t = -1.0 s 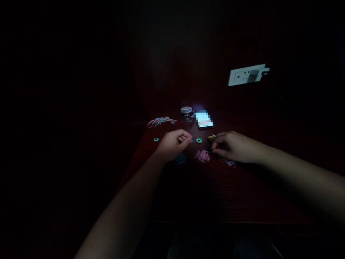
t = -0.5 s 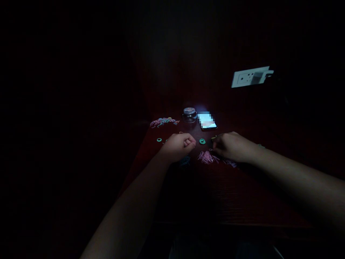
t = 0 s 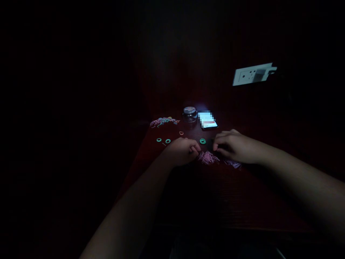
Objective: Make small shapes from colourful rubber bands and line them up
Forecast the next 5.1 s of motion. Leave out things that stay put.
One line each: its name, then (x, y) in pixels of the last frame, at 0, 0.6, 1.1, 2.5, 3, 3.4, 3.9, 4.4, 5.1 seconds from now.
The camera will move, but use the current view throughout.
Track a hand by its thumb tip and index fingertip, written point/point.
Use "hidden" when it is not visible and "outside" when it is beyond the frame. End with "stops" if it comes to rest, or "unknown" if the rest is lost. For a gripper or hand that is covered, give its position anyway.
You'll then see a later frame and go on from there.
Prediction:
single pink rubber band: (163, 145) (163, 145) (164, 144) (208, 147) hidden hidden hidden hidden hidden
left hand: (196, 154)/(200, 153) (201, 157)/(204, 153) (159, 140)/(162, 138) (204, 150)/(203, 148) (185, 134)/(187, 134) (162, 138)/(162, 135) (175, 141)/(178, 140) (167, 139)/(170, 135) (165, 140)/(164, 141)
right hand: (217, 151)/(215, 153) (213, 159)/(212, 160) (223, 145)/(222, 147) (212, 148)/(209, 149) (228, 142)/(225, 143) (271, 147)/(265, 147) (269, 147)/(262, 146) (274, 136)/(270, 135) (270, 140)/(265, 140)

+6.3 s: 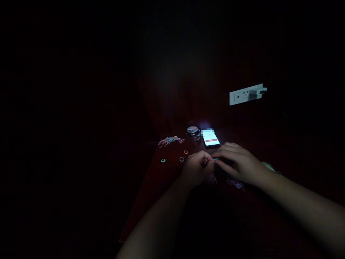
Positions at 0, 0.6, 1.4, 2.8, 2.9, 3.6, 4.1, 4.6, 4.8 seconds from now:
right hand: (217, 163)/(209, 160) (221, 159)/(220, 161) (222, 166)/(224, 167) (221, 164)/(218, 161) (221, 165)/(216, 160) (219, 164)/(215, 160) (219, 163)/(217, 163) stops

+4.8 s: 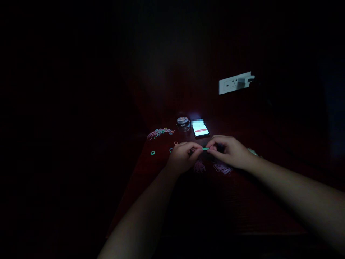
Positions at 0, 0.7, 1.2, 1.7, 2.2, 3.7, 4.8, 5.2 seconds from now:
green rubber band ring: (205, 149) (205, 151) (191, 142) (196, 146) stops
green rubber band ring: (153, 153) (153, 153) (153, 153) (153, 153) hidden (203, 158) (207, 154) (206, 157)
left hand: (202, 150)/(202, 150) (201, 153)/(201, 154) (189, 144)/(189, 146) (193, 147)/(193, 147) (163, 149)/(159, 144) (205, 163)/(201, 158) (206, 157)/(204, 159) (206, 159)/(207, 155)
right hand: (208, 151)/(207, 151) (207, 151)/(209, 153) (212, 144)/(214, 146) (211, 145)/(212, 147) (217, 137)/(218, 139) (208, 156)/(206, 158) (207, 157)/(209, 159) (206, 156)/(212, 159)

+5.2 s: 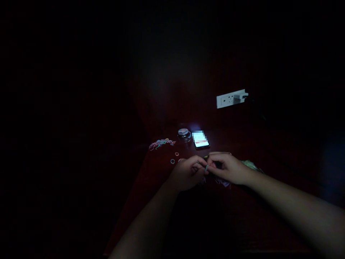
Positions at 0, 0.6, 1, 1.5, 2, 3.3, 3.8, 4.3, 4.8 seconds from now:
green rubber band ring: (206, 169) (206, 167) (205, 168) (204, 166) (205, 164) (206, 164) (188, 153) (196, 161) (196, 161)
left hand: (206, 171)/(208, 167) (206, 170)/(206, 169) (206, 172)/(205, 169) (202, 166)/(202, 165) (203, 165)/(203, 165) (202, 165)/(203, 166) (186, 155)/(188, 155) (188, 156)/(193, 155) (177, 157)/(180, 154)
right hand: (207, 168)/(212, 172) (207, 169)/(210, 172) (207, 169)/(209, 172) (206, 167)/(207, 171) (209, 164)/(207, 167) (207, 165)/(209, 167) (210, 156)/(208, 157) (210, 155)/(209, 158) (214, 151)/(211, 153)

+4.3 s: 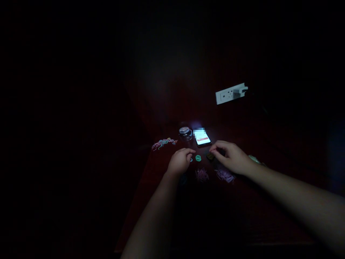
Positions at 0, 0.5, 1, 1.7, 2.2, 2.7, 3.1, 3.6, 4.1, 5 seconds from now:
orange rubber band ring: (179, 152) (179, 152) (176, 154) (174, 156) (173, 155) (192, 151) (207, 157) stops
left hand: (190, 154)/(195, 152) (179, 156)/(182, 152) (175, 156)/(176, 154) (173, 158)/(174, 156) (172, 157)/(173, 155) (190, 150)/(191, 151) (209, 161)/(207, 159) (207, 161)/(206, 157) (207, 161)/(206, 161) (206, 161)/(204, 162)
right hand: (212, 151)/(211, 154) (215, 147)/(213, 149) (239, 126)/(236, 121) (239, 126)/(236, 122) (236, 128)/(234, 125) (214, 149)/(211, 144) (209, 158)/(210, 160) (210, 159)/(211, 160) (209, 161)/(211, 162) (209, 161)/(215, 163)

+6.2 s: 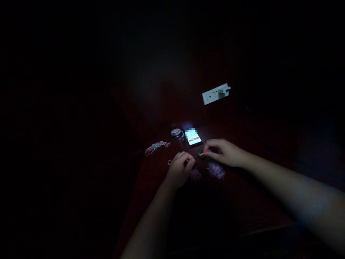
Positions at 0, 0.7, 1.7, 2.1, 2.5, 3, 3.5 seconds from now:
orange rubber band ring: (202, 154) (217, 147) hidden hidden hidden hidden hidden
left hand: (193, 159)/(194, 164) (191, 160)/(191, 164) (150, 159)/(156, 160) (162, 169)/(155, 165) (163, 152)/(150, 148) (169, 143)/(160, 140) (162, 144)/(161, 145)
right hand: (205, 153)/(206, 154) (218, 148)/(220, 147) (215, 141)/(217, 142) (212, 142)/(214, 144) stops

